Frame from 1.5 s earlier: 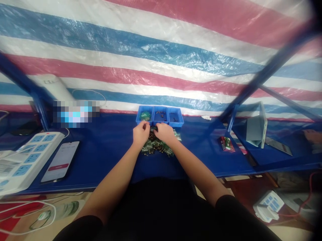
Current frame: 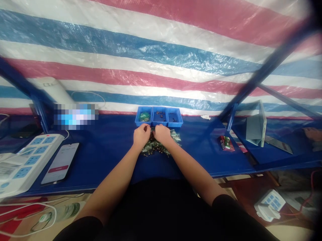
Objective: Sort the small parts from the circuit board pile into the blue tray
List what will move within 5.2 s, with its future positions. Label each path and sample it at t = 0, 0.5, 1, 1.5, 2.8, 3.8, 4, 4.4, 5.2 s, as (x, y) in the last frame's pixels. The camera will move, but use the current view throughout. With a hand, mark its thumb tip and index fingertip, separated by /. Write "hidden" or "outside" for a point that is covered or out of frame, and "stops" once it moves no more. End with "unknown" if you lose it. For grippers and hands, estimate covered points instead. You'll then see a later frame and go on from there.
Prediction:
left hand: (149, 127)/(150, 127) (151, 127)/(152, 126) (153, 127)/(153, 128) (157, 129)/(159, 128) (157, 128)/(156, 126) (156, 128)/(156, 128) (154, 127)/(156, 125) stops
right hand: (153, 132)/(157, 130) (157, 127)/(157, 129) (162, 129)/(162, 129) (161, 129)/(161, 129) (162, 128)/(162, 124) (163, 127)/(163, 126) (165, 126)/(163, 123) (163, 127)/(163, 127) (161, 128)/(161, 127)

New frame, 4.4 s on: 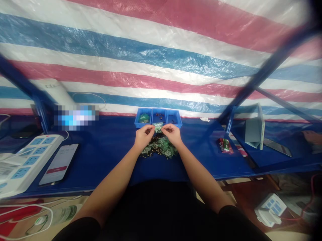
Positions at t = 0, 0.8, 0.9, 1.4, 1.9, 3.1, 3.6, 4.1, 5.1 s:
right hand: (162, 129)/(163, 129) (161, 130)/(161, 129) (161, 130)/(160, 130) (161, 129)/(161, 127) (162, 128)/(162, 128) (162, 128)/(162, 127) (162, 129)/(163, 129) (163, 129)/(161, 127) (163, 128)/(165, 119)

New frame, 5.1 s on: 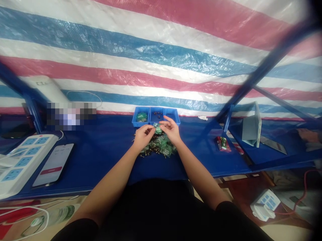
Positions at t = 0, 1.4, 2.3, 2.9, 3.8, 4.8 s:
small green circuit board: (157, 127) (156, 126) (156, 124) (155, 125) (158, 130) (141, 116)
left hand: (155, 130)/(155, 129) (153, 129)/(153, 126) (154, 129)/(151, 123) (151, 126)/(151, 126) (156, 131)/(155, 127) (142, 121)/(138, 118)
right hand: (161, 127)/(163, 117) (160, 127)/(161, 127) (161, 126)/(162, 126) (160, 127)/(160, 126) (161, 127)/(160, 124) (160, 128)/(158, 127)

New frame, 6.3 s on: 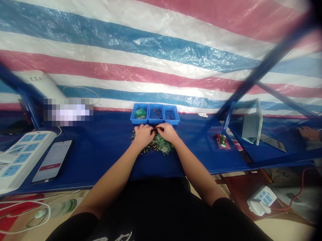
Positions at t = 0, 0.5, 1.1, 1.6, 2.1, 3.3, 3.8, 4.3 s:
left hand: (154, 131)/(153, 131) (152, 129)/(153, 131) (154, 126)/(156, 125) (155, 127)/(155, 124) (154, 126)/(154, 126) stops

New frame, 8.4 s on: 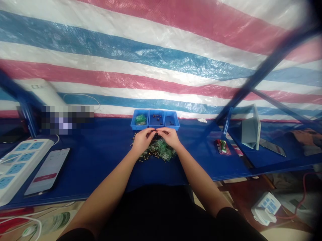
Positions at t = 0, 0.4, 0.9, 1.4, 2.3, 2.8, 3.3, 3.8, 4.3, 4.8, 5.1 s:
small black component: (156, 131) (159, 129) (168, 126) hidden hidden hidden hidden hidden hidden hidden hidden
right hand: (159, 132)/(157, 130) (161, 129)/(159, 129) (169, 127)/(166, 125) (166, 133)/(166, 133) (161, 133)/(161, 134) (158, 133)/(157, 131) stops

